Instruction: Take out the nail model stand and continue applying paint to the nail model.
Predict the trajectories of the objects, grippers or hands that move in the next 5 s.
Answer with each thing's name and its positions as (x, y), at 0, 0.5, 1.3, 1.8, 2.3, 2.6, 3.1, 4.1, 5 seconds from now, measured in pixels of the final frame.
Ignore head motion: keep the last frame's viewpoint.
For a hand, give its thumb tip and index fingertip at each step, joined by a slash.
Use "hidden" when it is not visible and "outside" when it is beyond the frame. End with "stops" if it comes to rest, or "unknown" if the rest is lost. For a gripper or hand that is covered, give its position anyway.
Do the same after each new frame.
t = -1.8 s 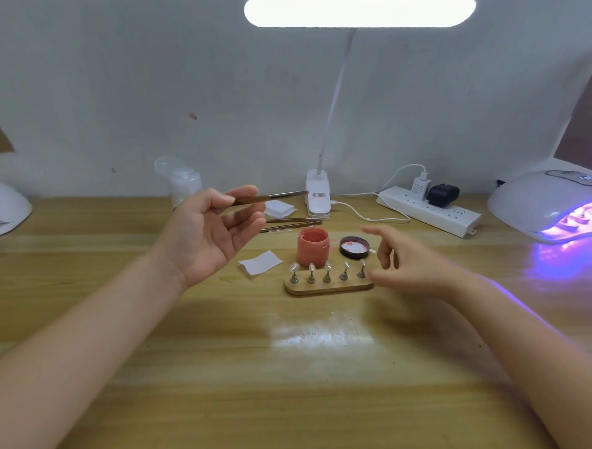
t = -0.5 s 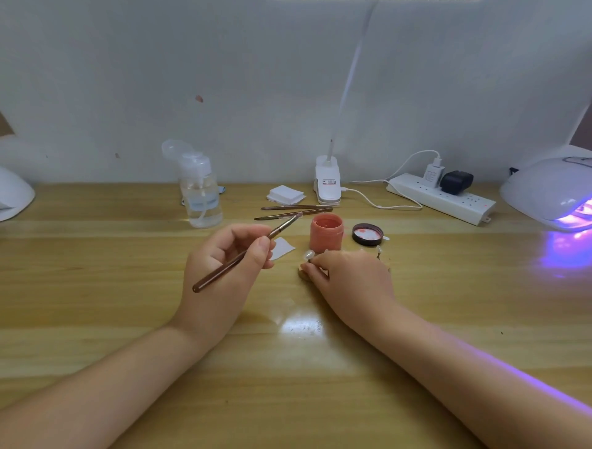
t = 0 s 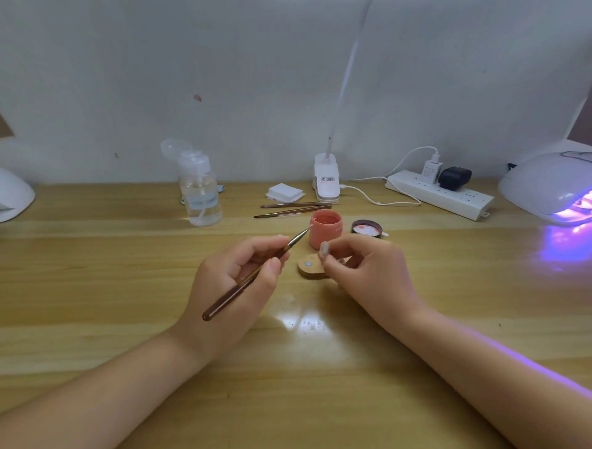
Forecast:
brown nail art brush: (256, 273) (269, 280) (267, 282) (271, 279) (271, 282) (259, 290) (260, 291) (257, 270) (260, 287)
left hand: (279, 261)/(289, 240) (290, 267)/(303, 249) (287, 269)/(301, 255) (291, 271)/(305, 249) (292, 269)/(303, 254) (278, 270)/(294, 263) (279, 273)/(296, 268) (272, 256)/(291, 248) (283, 270)/(300, 265)
right hand: (322, 256)/(320, 256) (324, 247)/(320, 242) (324, 249)/(320, 244) (324, 248)/(323, 243) (323, 249)/(321, 246) (325, 245)/(323, 245) (325, 247)/(322, 246) (321, 248)/(323, 251) (324, 243)/(326, 246)

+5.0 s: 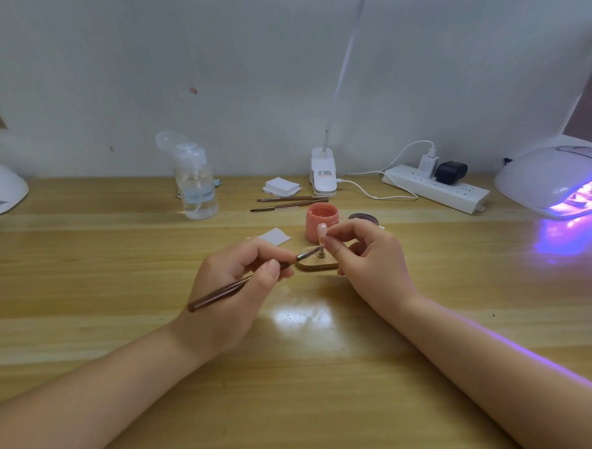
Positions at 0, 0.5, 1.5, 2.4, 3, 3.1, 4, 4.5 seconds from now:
brown nail art brush: (255, 278) (284, 147) (270, 169) (244, 229) (267, 267) (262, 272) stops
left hand: (278, 260)/(295, 255) (297, 156)/(307, 165) (278, 178)/(283, 181) (263, 218)/(267, 226) (291, 251)/(294, 251) (289, 255)/(291, 258) (290, 253)/(291, 258) (289, 259)/(293, 259)

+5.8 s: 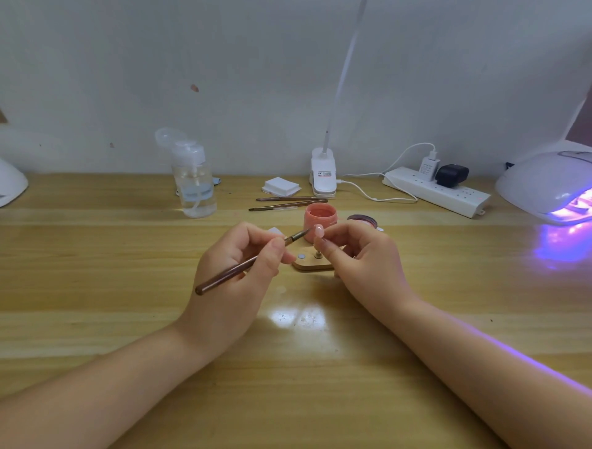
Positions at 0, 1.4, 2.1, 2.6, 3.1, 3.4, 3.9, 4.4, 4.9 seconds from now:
brown nail art brush: (253, 260) (261, 265) (250, 259) (261, 262) (259, 263) (236, 251) (235, 245) (238, 246) (255, 240)
nail tip on small metal stand: (319, 234) (317, 235) (318, 234) (319, 234) (321, 233) (325, 232) (302, 251) stops
left hand: (283, 241)/(282, 248) (286, 253)/(292, 249) (277, 239)/(280, 244) (289, 245)/(290, 242) (287, 247)/(289, 246) (258, 232)/(266, 236) (253, 226)/(260, 231) (253, 229)/(262, 233) (277, 225)/(278, 221)
right hand: (315, 235)/(316, 240) (317, 241)/(317, 242) (317, 240)/(318, 238) (319, 239)/(319, 239) (320, 240)/(320, 241) (320, 235)/(324, 240) (301, 252)/(303, 257) (321, 245)/(321, 250) (316, 254)/(317, 256)

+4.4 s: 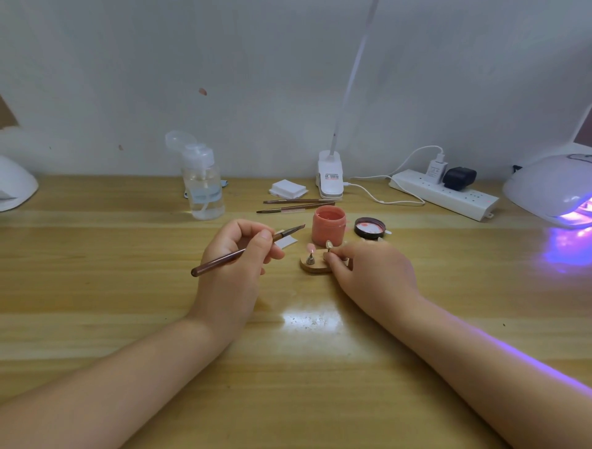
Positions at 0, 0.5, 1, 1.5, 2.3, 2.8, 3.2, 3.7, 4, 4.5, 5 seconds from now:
brown nail art brush: (249, 249) (266, 242) (322, 172) (300, 168) (254, 190) (279, 263) (281, 267) (280, 265) (273, 275) (273, 267) (277, 264)
nail tip on small metal stand: (328, 251) (330, 257) (332, 258) (328, 258) (335, 244) stops
left hand: (264, 232)/(273, 236) (289, 227)/(290, 224) (317, 181)/(314, 192) (312, 169)/(313, 182) (271, 183)/(275, 188) (301, 248)/(313, 237) (303, 254)/(315, 240) (304, 251)/(315, 241) (296, 258)/(308, 256) (297, 250)/(312, 243) (303, 250)/(314, 240)
right hand: (330, 248)/(330, 253) (326, 257)/(327, 259) (325, 266)/(326, 264) (321, 265)/(322, 263) (331, 254)/(329, 254) (334, 245)/(333, 246) stops

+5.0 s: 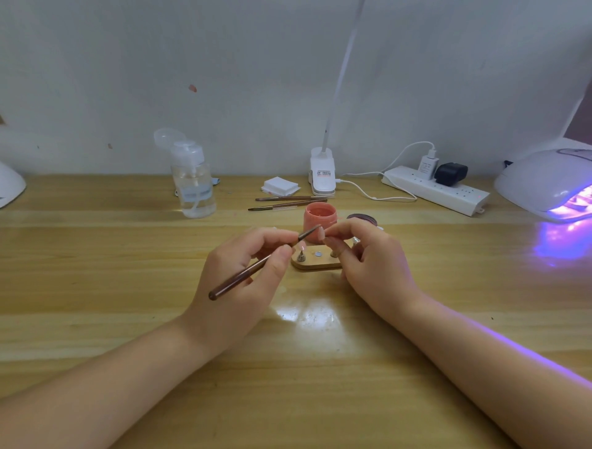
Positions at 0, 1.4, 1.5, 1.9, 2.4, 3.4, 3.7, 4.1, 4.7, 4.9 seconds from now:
brown nail art brush: (265, 260) (261, 270) (258, 264) (256, 259) (254, 252) (251, 265) (253, 253) (251, 264) (265, 263) (263, 273)
left hand: (291, 247)/(302, 236) (288, 254)/(302, 249) (285, 247)/(297, 241) (283, 242)/(294, 238) (274, 239)/(290, 236) (280, 249)/(291, 251) (273, 239)/(286, 237) (274, 246)/(290, 247) (291, 249)/(301, 238) (288, 259)/(301, 255)

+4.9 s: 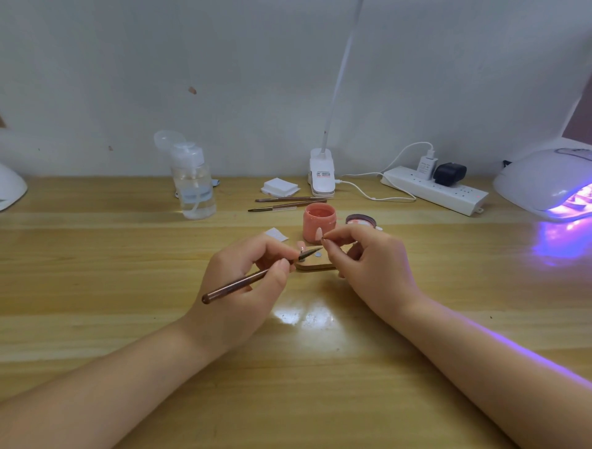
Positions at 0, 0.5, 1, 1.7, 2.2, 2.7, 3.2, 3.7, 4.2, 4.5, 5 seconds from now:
brown nail art brush: (263, 273) (256, 268) (256, 256) (252, 251) (255, 257) (261, 258) (258, 262) (250, 264) (249, 259) (248, 254) (239, 251)
left hand: (288, 259)/(301, 255) (276, 252)/(292, 249) (282, 243)/(292, 237) (276, 239)/(286, 233) (280, 245)/(291, 239) (282, 250)/(299, 239) (281, 253)/(294, 247) (274, 249)/(289, 251) (269, 245)/(286, 250) (268, 239)/(283, 238) (257, 235)/(273, 233)

